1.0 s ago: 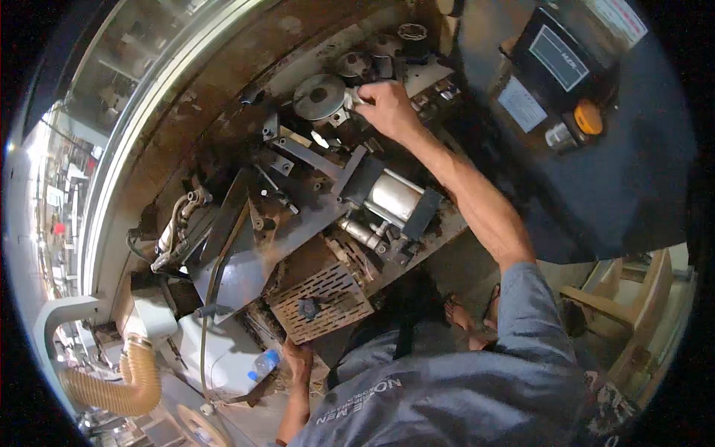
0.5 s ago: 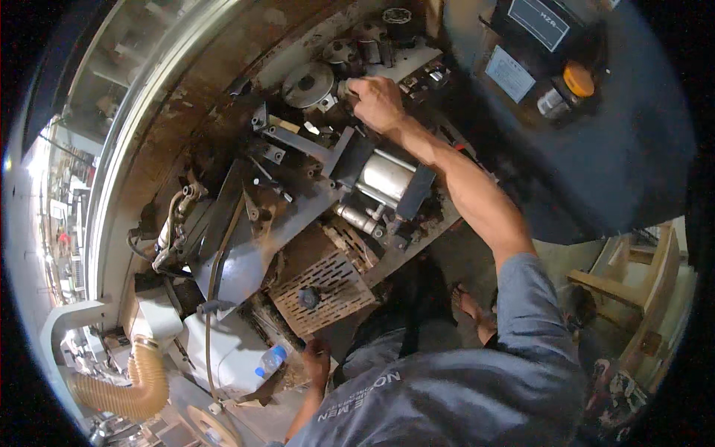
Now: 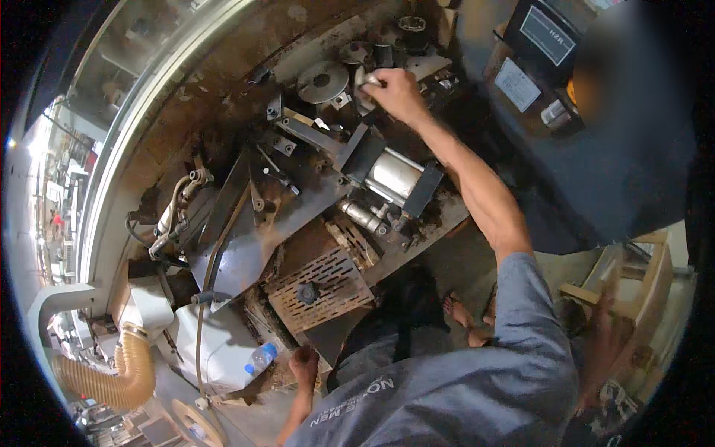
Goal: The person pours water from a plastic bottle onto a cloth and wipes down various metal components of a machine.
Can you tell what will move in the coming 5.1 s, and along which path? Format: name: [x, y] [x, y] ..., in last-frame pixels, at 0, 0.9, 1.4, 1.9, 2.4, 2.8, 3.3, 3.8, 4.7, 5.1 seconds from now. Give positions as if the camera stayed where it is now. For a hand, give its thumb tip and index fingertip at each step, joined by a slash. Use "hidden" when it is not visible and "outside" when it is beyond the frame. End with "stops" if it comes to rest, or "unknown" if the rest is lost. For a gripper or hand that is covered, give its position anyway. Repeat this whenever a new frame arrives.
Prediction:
small crumpled white cloth: [364, 88] [448, 299] [426, 273] [366, 305] [348, 393] [300, 368] [290, 361] stops
left hand: [313, 352]/[311, 349] outside outside outside unknown
right hand: [367, 84]/[370, 81] [520, 321]/[520, 306] [426, 279]/[426, 274] [422, 338]/[423, 331] [348, 394]/[348, 391] [311, 378]/[311, 375] [381, 390]/[383, 387] [395, 405]/[396, 403] [389, 404]/[389, 401] [391, 392]/[390, 387]

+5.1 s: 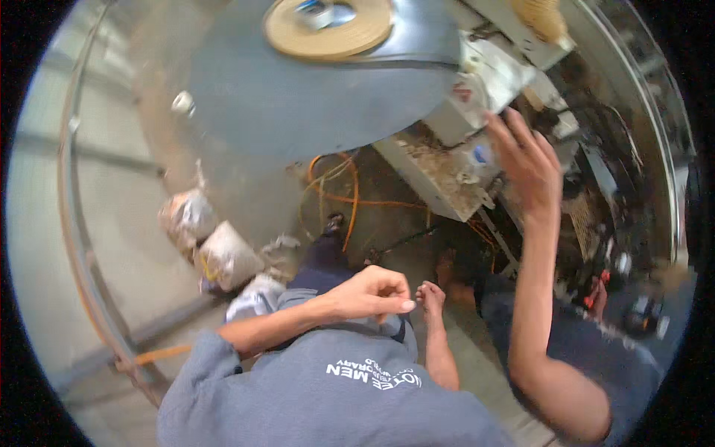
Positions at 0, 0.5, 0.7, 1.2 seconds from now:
left hand: [412, 306]/[401, 309] [422, 332]/[417, 330] [469, 364]/[489, 346] [157, 305]/[152, 301]
right hand: [422, 286]/[421, 282] [418, 271]/[417, 266] [412, 270]/[411, 265] [394, 262]/[394, 261]

